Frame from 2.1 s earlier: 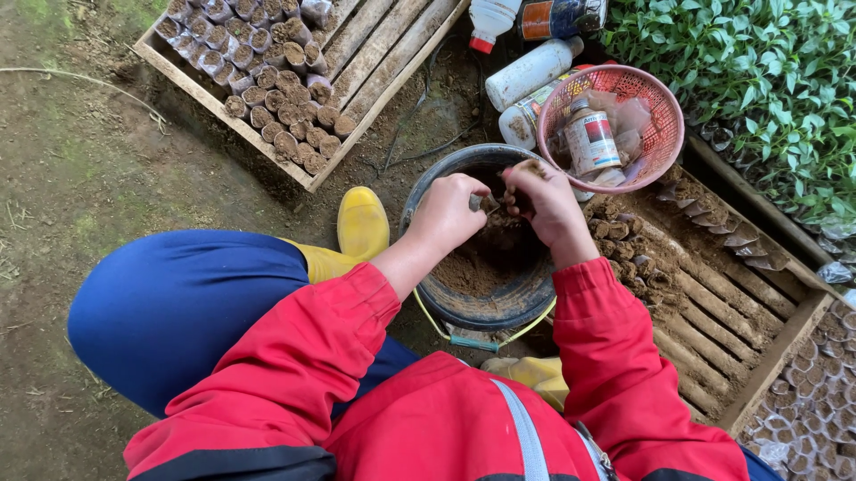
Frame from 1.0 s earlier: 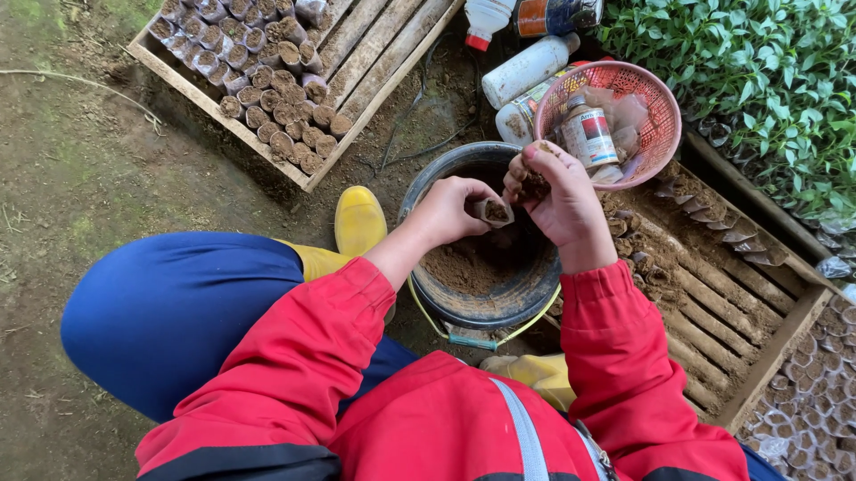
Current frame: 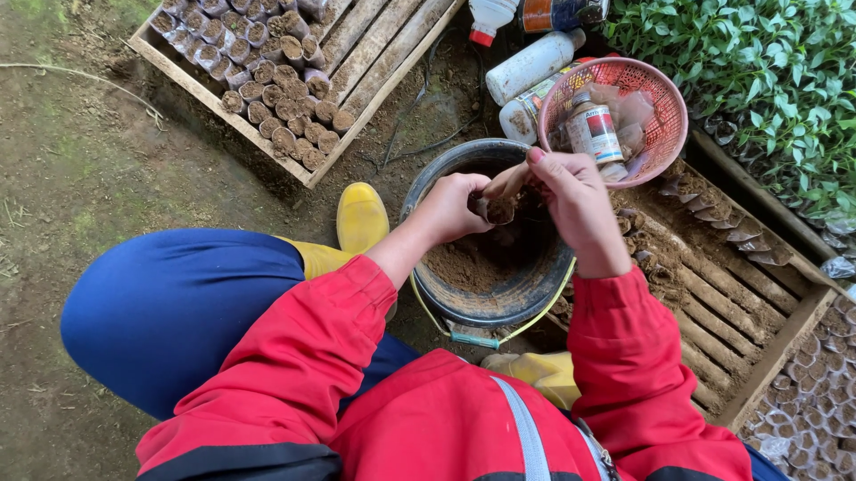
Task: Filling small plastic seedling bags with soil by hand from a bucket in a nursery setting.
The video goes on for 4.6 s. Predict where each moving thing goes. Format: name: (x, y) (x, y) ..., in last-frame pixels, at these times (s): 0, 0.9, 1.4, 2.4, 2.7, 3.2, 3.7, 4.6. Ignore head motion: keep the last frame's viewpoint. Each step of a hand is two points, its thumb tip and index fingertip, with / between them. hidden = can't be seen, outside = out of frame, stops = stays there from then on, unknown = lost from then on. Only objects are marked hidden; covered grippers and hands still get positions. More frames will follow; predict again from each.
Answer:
small plastic seedling bag: (495, 208) (476, 186) (484, 169) (477, 195) stops
left hand: (492, 226)/(492, 210) (473, 203)/(480, 178) (490, 188)/(493, 159) (476, 214)/(480, 189) (480, 217)/(487, 189) (483, 219)/(487, 188) (483, 222)/(486, 191) (484, 221)/(486, 183)
right hand: (531, 147)/(505, 189) (527, 212)/(525, 226) (497, 210)/(495, 194) (494, 178)/(495, 172) (475, 195)/(485, 178) (497, 145)/(507, 155) (522, 119)/(524, 164) (507, 135)/(510, 151)

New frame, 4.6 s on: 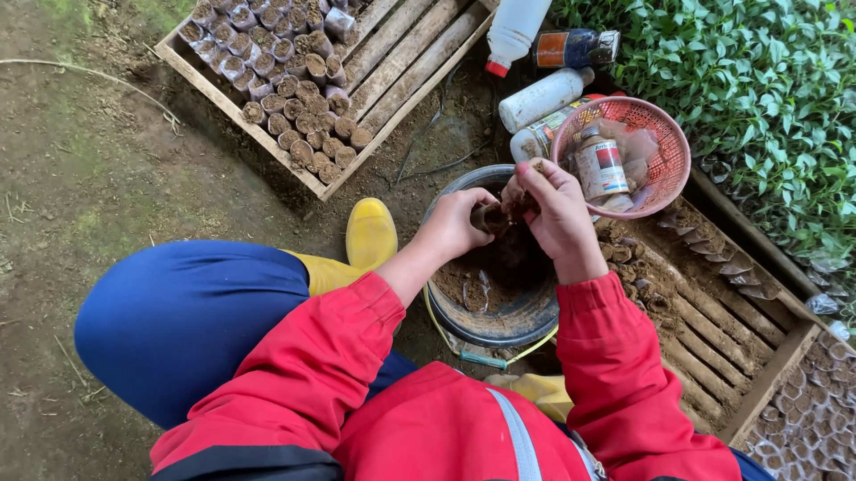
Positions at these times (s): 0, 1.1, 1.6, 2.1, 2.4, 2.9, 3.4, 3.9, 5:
small plastic seedling bag: (490, 218) (486, 221) (475, 267) (756, 240) (691, 232) (610, 213) (615, 222) hidden hidden
left hand: (492, 241)/(495, 205) (489, 241)/(484, 192) (467, 282)/(478, 237) (430, 285)/(455, 245) (463, 280)/(487, 241) (465, 266)/(485, 234) (458, 269)/(479, 238) (475, 269)/(495, 239) (485, 236)/(490, 217)
right hand: (520, 161)/(523, 176) (523, 248)/(493, 179) (495, 283)/(487, 270) (750, 254)/(753, 236) (692, 242)/(688, 234) (618, 220)/(615, 210) (639, 238)/(614, 211) (626, 269)/(628, 269) (521, 254)/(518, 239)

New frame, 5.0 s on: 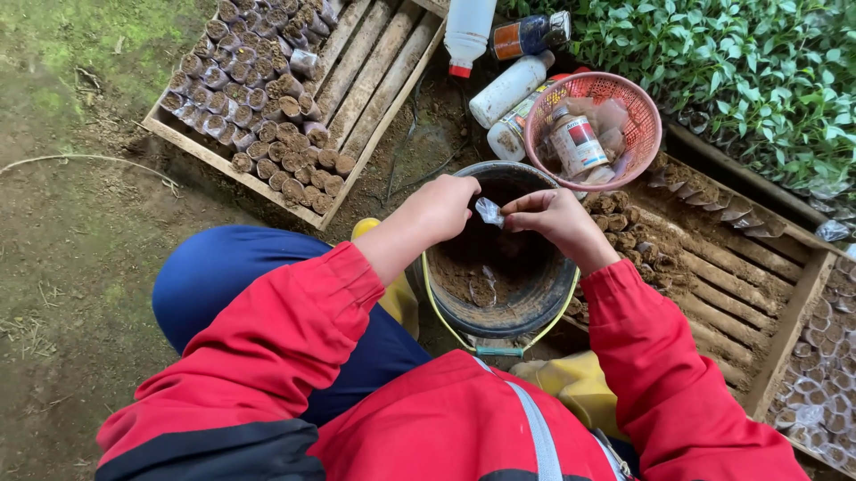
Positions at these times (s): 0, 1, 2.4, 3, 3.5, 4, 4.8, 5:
small plastic seedling bag: (490, 211) (479, 183) (501, 227) (499, 221) (499, 225) (498, 223) (498, 215) (498, 214)
left hand: (471, 213)/(473, 195) (453, 172)/(471, 183) (484, 216)/(482, 222) (481, 213)/(486, 213) (497, 229)/(487, 225) (490, 219)/(490, 218) (491, 224)/(495, 215) (493, 224)/(498, 212)
right hand: (509, 223)/(505, 211) (495, 231)/(504, 227) (566, 152)/(555, 178) (571, 155)/(561, 184) (569, 155)/(560, 183) (565, 157)/(555, 189) (568, 158)/(551, 187) (565, 158)/(549, 179)

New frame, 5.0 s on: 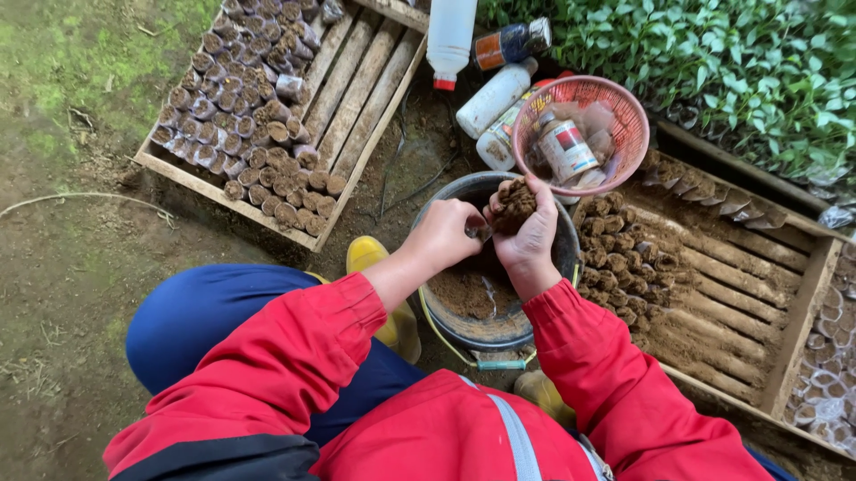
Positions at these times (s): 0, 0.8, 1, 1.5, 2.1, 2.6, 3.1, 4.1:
small plastic seedling bag: (477, 230) (481, 213) (481, 215) (485, 230) (481, 223) (481, 222) (497, 229) (485, 219)
left hand: (474, 241)/(478, 228) (468, 219)/(481, 216) (468, 223)/(484, 214) (485, 241)/(495, 228) (489, 237)/(499, 215) stops
right hand: (537, 173)/(523, 193) (489, 217)/(494, 218) (502, 201)/(503, 208) (550, 171)/(540, 203) (531, 174)/(530, 186) (491, 218)/(504, 205) (552, 164)/(548, 197) (491, 217)/(502, 203)

